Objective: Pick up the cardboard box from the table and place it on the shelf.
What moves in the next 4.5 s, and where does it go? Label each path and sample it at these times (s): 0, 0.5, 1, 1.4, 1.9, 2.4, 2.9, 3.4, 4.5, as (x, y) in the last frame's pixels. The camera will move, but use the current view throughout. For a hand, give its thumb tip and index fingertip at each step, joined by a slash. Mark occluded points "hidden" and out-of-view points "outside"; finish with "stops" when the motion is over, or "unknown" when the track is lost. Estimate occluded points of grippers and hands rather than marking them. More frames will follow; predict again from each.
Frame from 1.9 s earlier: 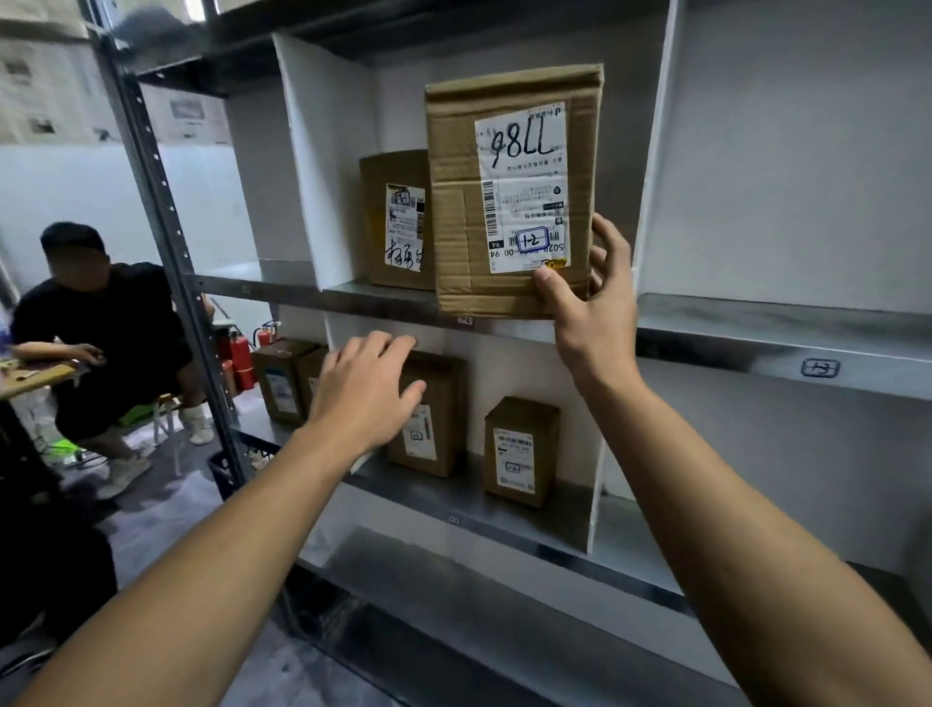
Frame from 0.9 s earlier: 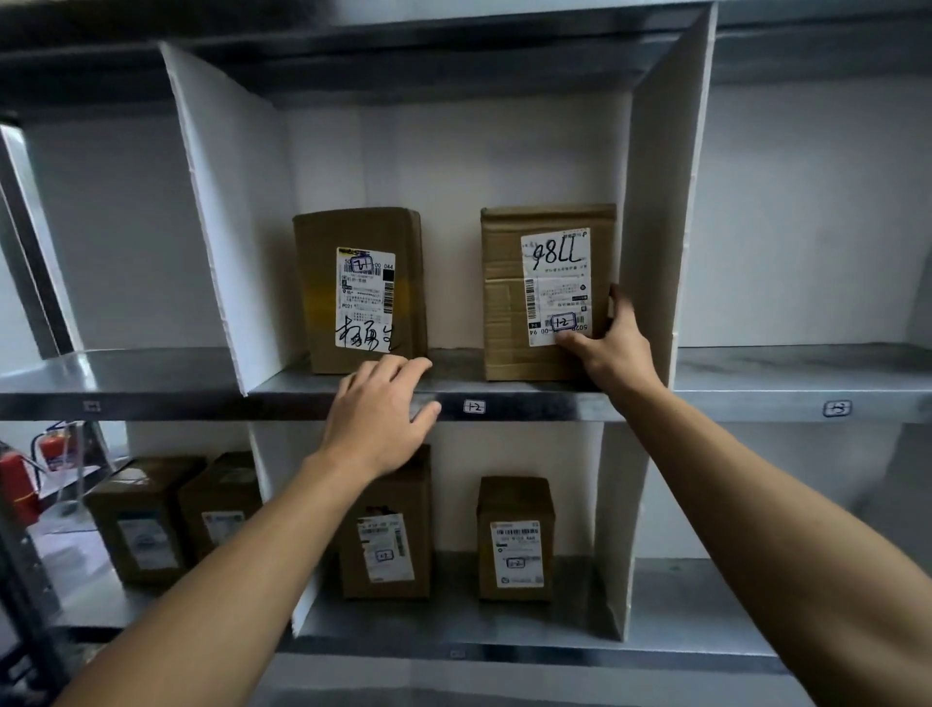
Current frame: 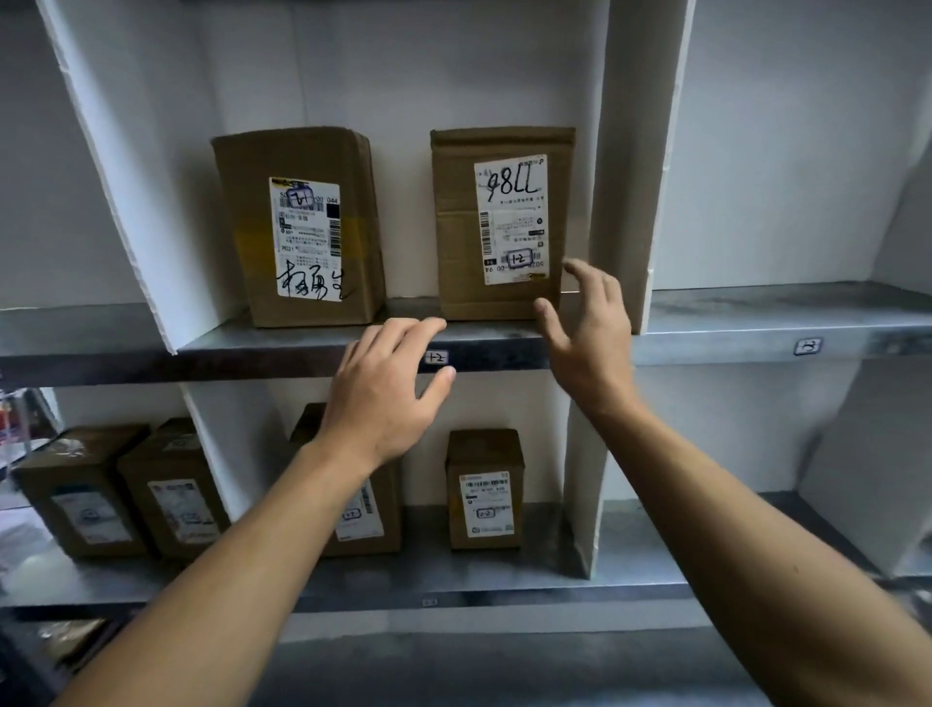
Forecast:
left hand: (449, 367)/(437, 321) (738, 480)/(717, 434) outside outside outside outside outside outside outside
right hand: (541, 300)/(565, 259) (819, 491)/(823, 458) outside outside unknown

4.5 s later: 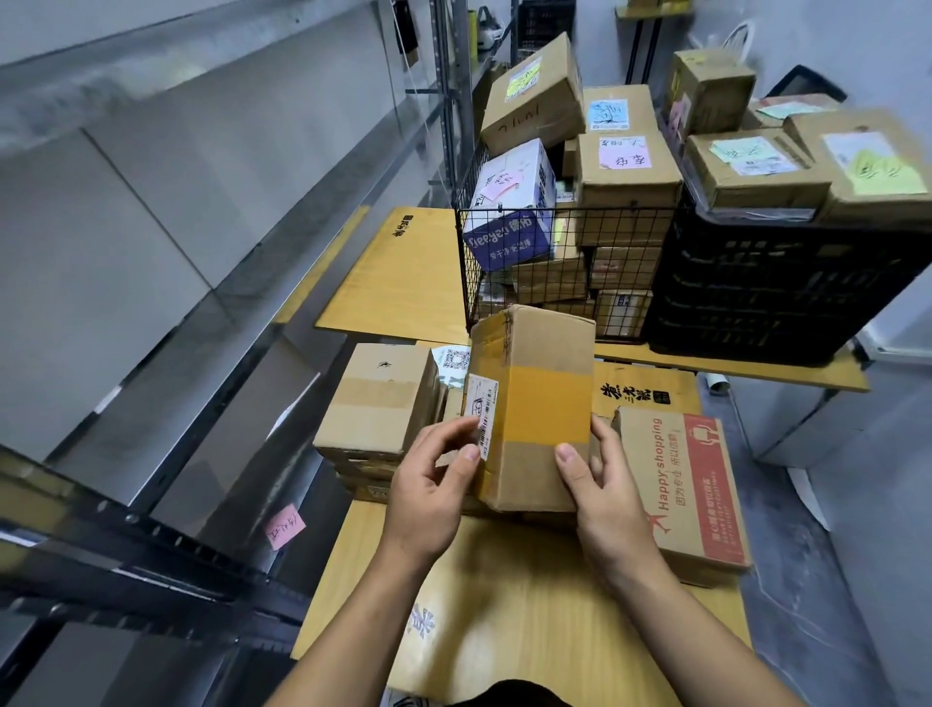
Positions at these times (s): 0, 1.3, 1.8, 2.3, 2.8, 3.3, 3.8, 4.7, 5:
cardboard box with orange-yellow tape: (532, 408) (365, 489) outside hidden hidden hidden hidden hidden hidden
left hand: (473, 446)/(478, 415) (357, 564)/(295, 507) outside unknown
right hand: (554, 443)/(568, 409) (416, 545)/(426, 459) outside unknown

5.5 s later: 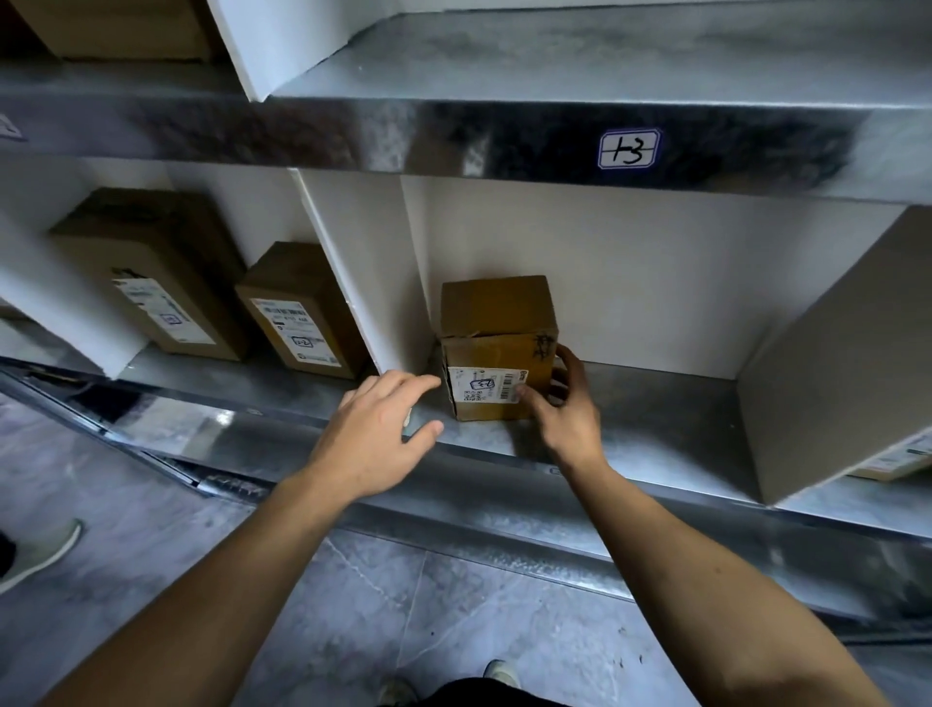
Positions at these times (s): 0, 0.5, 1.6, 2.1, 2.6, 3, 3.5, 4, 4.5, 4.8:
cardboard box with orange-yellow tape: (498, 347) (482, 337) stops
left hand: (438, 417)/(438, 371) (427, 433)/(427, 387) outside/(737, 696) outside unknown
right hand: (516, 384)/(550, 347) (496, 382)/(531, 351) outside unknown

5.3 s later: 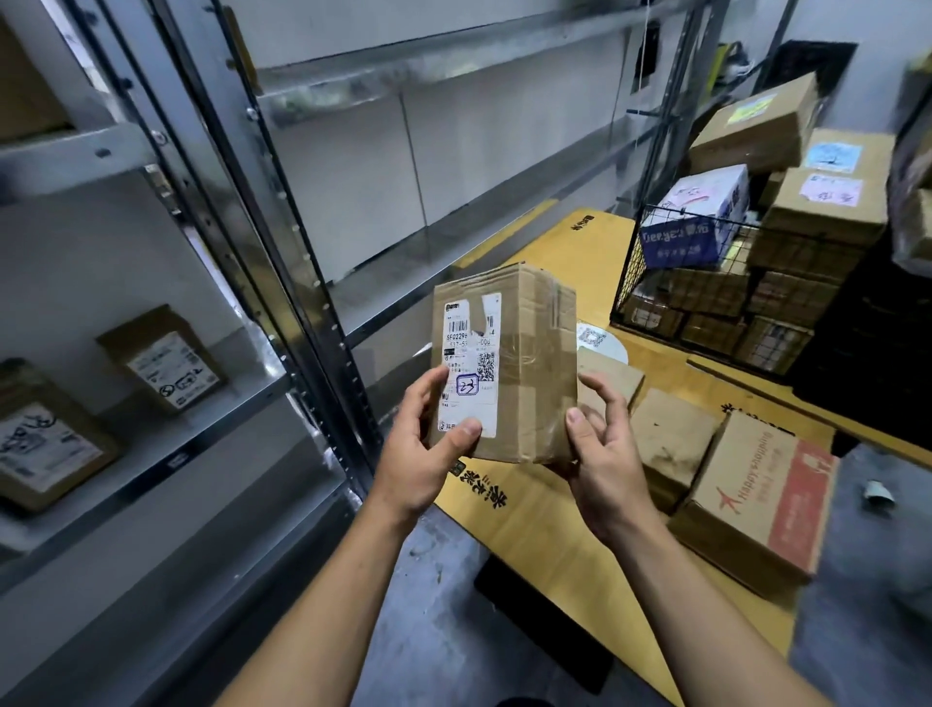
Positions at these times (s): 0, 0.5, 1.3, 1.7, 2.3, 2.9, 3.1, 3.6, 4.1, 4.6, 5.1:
cardboard box with clear tape and torn white label: (504, 364) (426, 401) outside outside outside outside outside outside outside stops
left hand: (482, 423)/(447, 370) (414, 467)/(381, 414) outside outside outside outside outside outside outside outside (316, 628)/(328, 555)
right hand: (566, 412)/(571, 377) (469, 456)/(479, 387) outside/(30, 614) outside outside outside outside outside outside outside/(20, 674) (442, 642)/(475, 591)

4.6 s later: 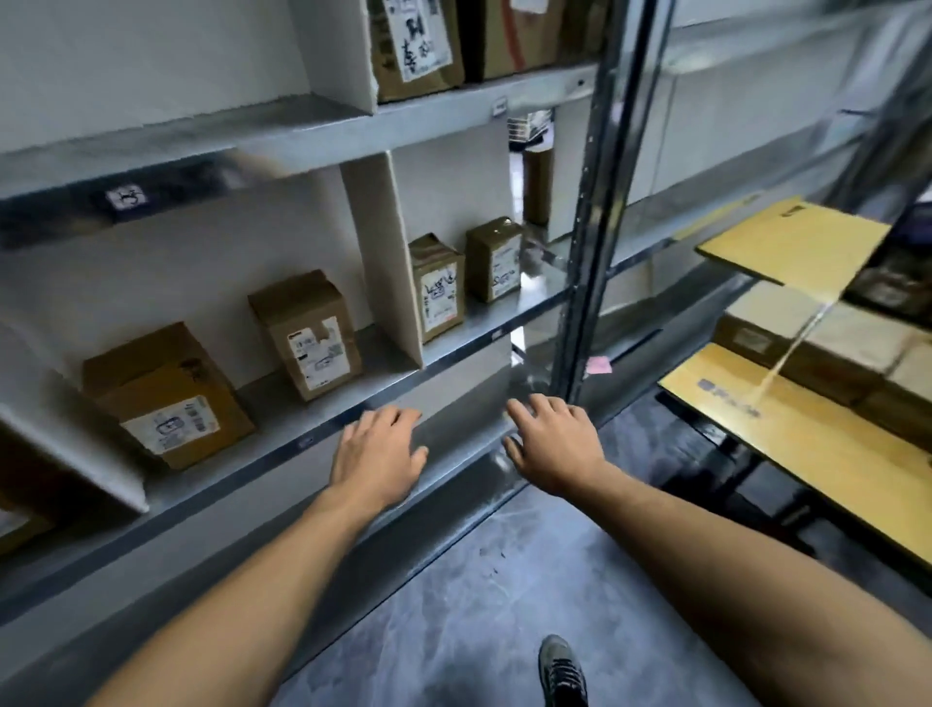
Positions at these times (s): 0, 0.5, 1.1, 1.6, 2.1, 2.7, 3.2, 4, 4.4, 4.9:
cardboard box with red Happy shopping print: (906, 396) (906, 396) (906, 396) (906, 396) outside outside outside outside outside (611, 362)
left hand: (428, 440)/(419, 405) (747, 410)/(741, 371) outside outside outside outside outside outside outside/(910, 331) (645, 442)/(600, 384)
right hand: (502, 437)/(514, 409) (840, 442)/(855, 420) outside outside outside outside outside outside outside (683, 408)/(696, 328)

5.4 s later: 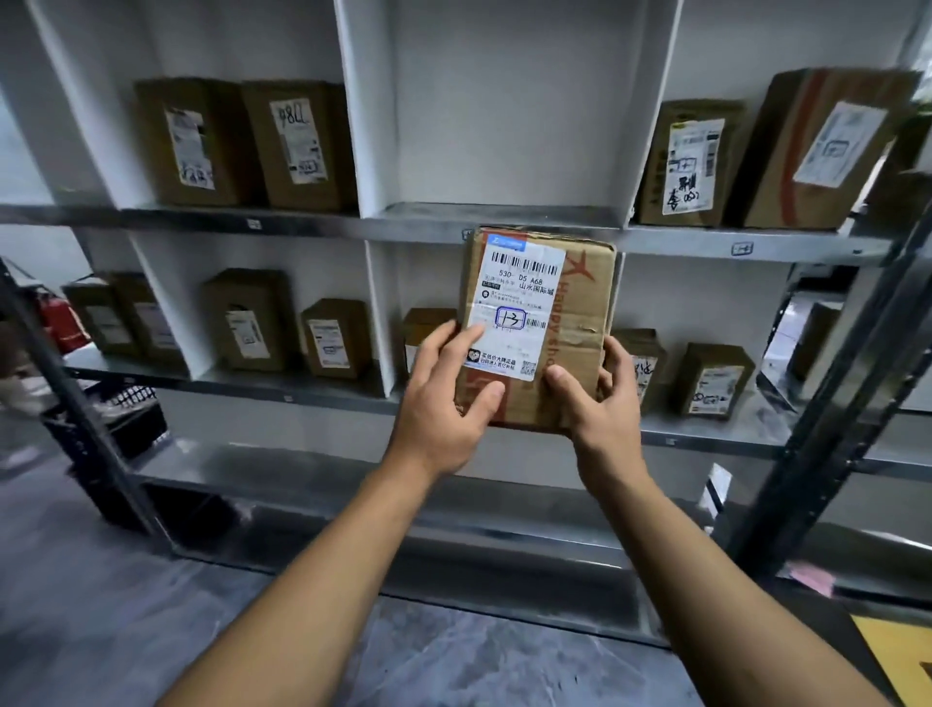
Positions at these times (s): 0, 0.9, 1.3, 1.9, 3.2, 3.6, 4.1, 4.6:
cardboard box with red Happy shopping print: (536, 329) (448, 123) (435, 151) (431, 152) hidden hidden hidden hidden
left hand: (495, 384)/(480, 322) (399, 210)/(395, 181) (398, 207)/(396, 181) (384, 226)/(383, 203) (735, 506)/(759, 486) outside outside outside
right hand: (549, 368)/(588, 335) (460, 144)/(488, 119) (445, 175)/(473, 143) (449, 175)/(484, 148) (845, 613)/(896, 611) outside outside outside

